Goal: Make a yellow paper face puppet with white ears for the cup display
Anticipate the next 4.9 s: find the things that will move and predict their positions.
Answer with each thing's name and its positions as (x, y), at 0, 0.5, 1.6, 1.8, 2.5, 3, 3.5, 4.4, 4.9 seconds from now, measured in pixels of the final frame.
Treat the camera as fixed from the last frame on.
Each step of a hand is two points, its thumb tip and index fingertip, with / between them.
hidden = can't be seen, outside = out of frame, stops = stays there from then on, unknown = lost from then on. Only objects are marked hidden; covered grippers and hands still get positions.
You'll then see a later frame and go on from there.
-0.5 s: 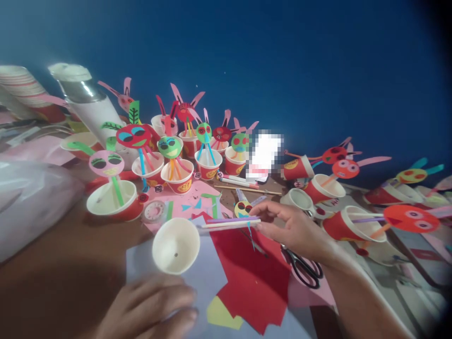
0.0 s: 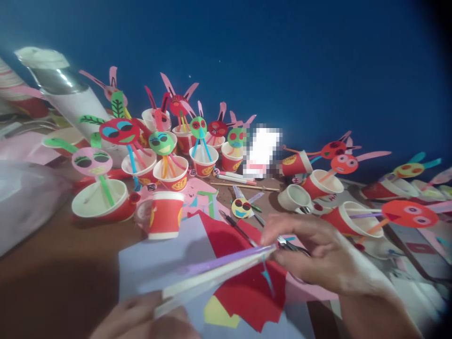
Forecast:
bunch of white and purple straws: (219, 273) (209, 307) (201, 266) (202, 265) (211, 263) (202, 296) (197, 289) (206, 288) (199, 268)
right hand: (269, 249)/(260, 247) (257, 264)/(234, 271) (241, 300)/(245, 309) (243, 273)/(236, 268) (224, 259)/(216, 249) (219, 274)/(212, 276) (220, 270)/(213, 273) (217, 246)/(222, 260) (211, 253)/(209, 243)

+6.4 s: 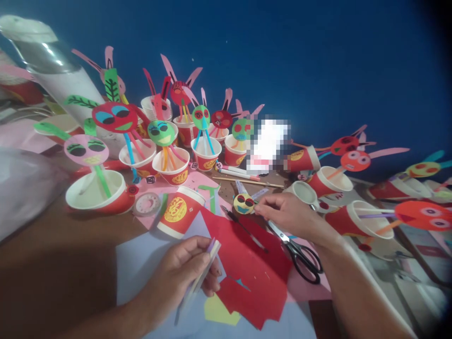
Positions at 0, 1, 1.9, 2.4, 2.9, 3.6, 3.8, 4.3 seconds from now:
red paper cup with yellow logo: (181, 212) (181, 212) (181, 212) (177, 216) (198, 192) (215, 189) stops
bunch of white and purple straws: (199, 278) (197, 281) (155, 269) (115, 236) (117, 250) (122, 283) (151, 279) (159, 274)
roll of clear tape: (147, 204) (147, 204) (147, 204) (147, 204) (147, 206) (169, 224) (185, 223) (175, 228)
left hand: (216, 252)/(216, 257) (215, 257)/(214, 261) (157, 271)/(162, 273) (123, 235)/(132, 225) (146, 220)/(151, 208) (142, 240)/(146, 253) (165, 235)/(167, 254) (178, 234)/(175, 246)
right hand: (255, 204)/(264, 219) (254, 211)/(252, 217) (222, 221)/(220, 227) (166, 246)/(165, 207) (194, 200)/(194, 178) (181, 243)/(181, 208) (180, 249)/(182, 217) (188, 245)/(190, 242)

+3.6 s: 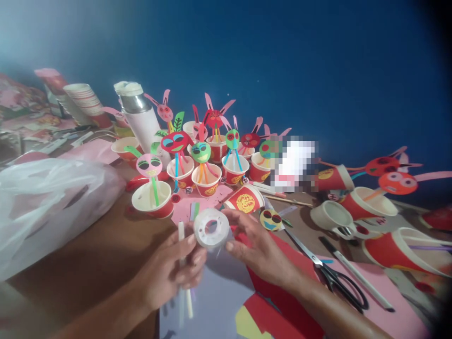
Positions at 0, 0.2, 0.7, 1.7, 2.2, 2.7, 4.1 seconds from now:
bunch of white and purple straws: (185, 270) (201, 273) (205, 271) (206, 273) (203, 272) (203, 276) (214, 241)
roll of clear tape: (211, 229) (223, 229) (213, 233) (216, 234) (214, 229) (217, 234) (228, 264)
left hand: (198, 238)/(198, 249) (210, 237)/(211, 254) (219, 238)/(214, 250) (217, 238)/(216, 249) (215, 232)/(218, 250) (215, 235)/(221, 262) (231, 250)/(235, 250)
right hand: (224, 246)/(221, 216) (225, 251)/(221, 223) (227, 249)/(229, 247) (237, 243)/(237, 251) (241, 228)/(243, 236) (244, 223)/(240, 231) (238, 234)/(243, 242)

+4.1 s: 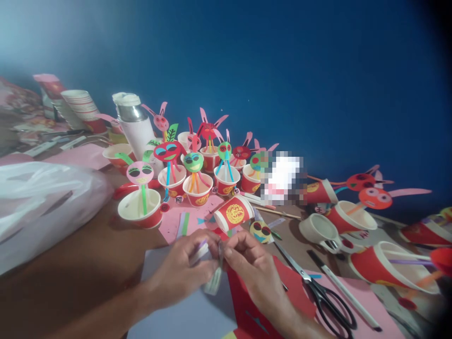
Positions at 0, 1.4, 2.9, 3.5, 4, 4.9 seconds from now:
bunch of white and purple straws: (200, 253) (200, 253) (189, 255) (191, 255) (192, 258) (198, 263)
roll of clear tape: (213, 279) (210, 284) (200, 277) (200, 280) (201, 282) (199, 294)
left hand: (217, 264)/(221, 264) (218, 260)/(214, 262) (209, 258)/(213, 253) (214, 259)/(214, 255) (216, 260)/(216, 255) (217, 271)/(213, 278)
right hand: (225, 247)/(230, 255) (224, 255)/(221, 260) (217, 260)/(212, 257) (215, 258)/(214, 267) (222, 256)/(226, 266) (235, 257)/(234, 267)

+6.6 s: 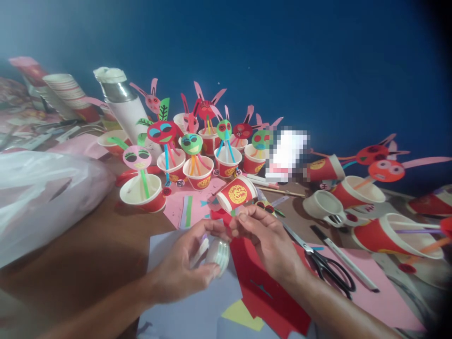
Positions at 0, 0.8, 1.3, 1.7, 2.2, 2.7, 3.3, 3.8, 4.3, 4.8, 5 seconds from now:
bunch of white and purple straws: (200, 251) (191, 238) (214, 242) (216, 252) (219, 259) (217, 259) (217, 251) (217, 245) (220, 236) (220, 232) (221, 231)
roll of clear tape: (218, 257) (235, 237) (236, 245) (230, 257) (237, 263) (236, 267) (235, 264) (235, 259) (231, 254) (232, 250) (232, 249)
left hand: (215, 264)/(224, 234) (195, 222)/(212, 216) (218, 245)/(216, 259) (220, 251)/(219, 244) (224, 264)/(225, 249) (228, 266)/(229, 256) (224, 258)/(228, 259) (222, 248)/(225, 249) (224, 246)/(224, 240) (230, 241)/(228, 237) (230, 239)/(226, 237)
right hand: (240, 218)/(240, 227) (250, 209)/(249, 216) (238, 222)/(235, 232) (234, 229)/(230, 235) (234, 239)/(233, 248) (235, 245)/(242, 248) (237, 244)/(241, 247) (237, 233)/(232, 236) (236, 238)/(230, 229) (235, 237)/(226, 223) (234, 235)/(226, 222)

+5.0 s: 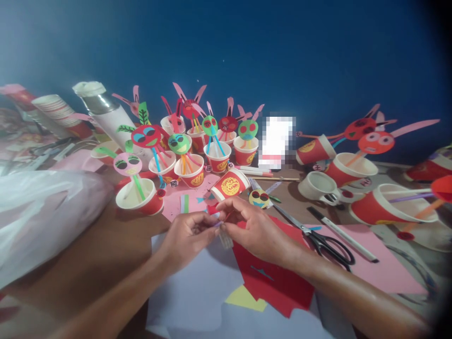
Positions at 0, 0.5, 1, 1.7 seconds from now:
bunch of white and purple straws: (213, 222) (215, 220) (204, 228) (185, 240)
roll of clear tape: (225, 238) (227, 240) (224, 231) (221, 219)
left hand: (223, 229)/(221, 228) (221, 234)/(223, 239) (225, 240)/(225, 244) (200, 218)/(203, 217)
right hand: (226, 225)/(217, 214) (221, 225)/(219, 230) (227, 231)/(218, 235) (219, 224)/(222, 224)

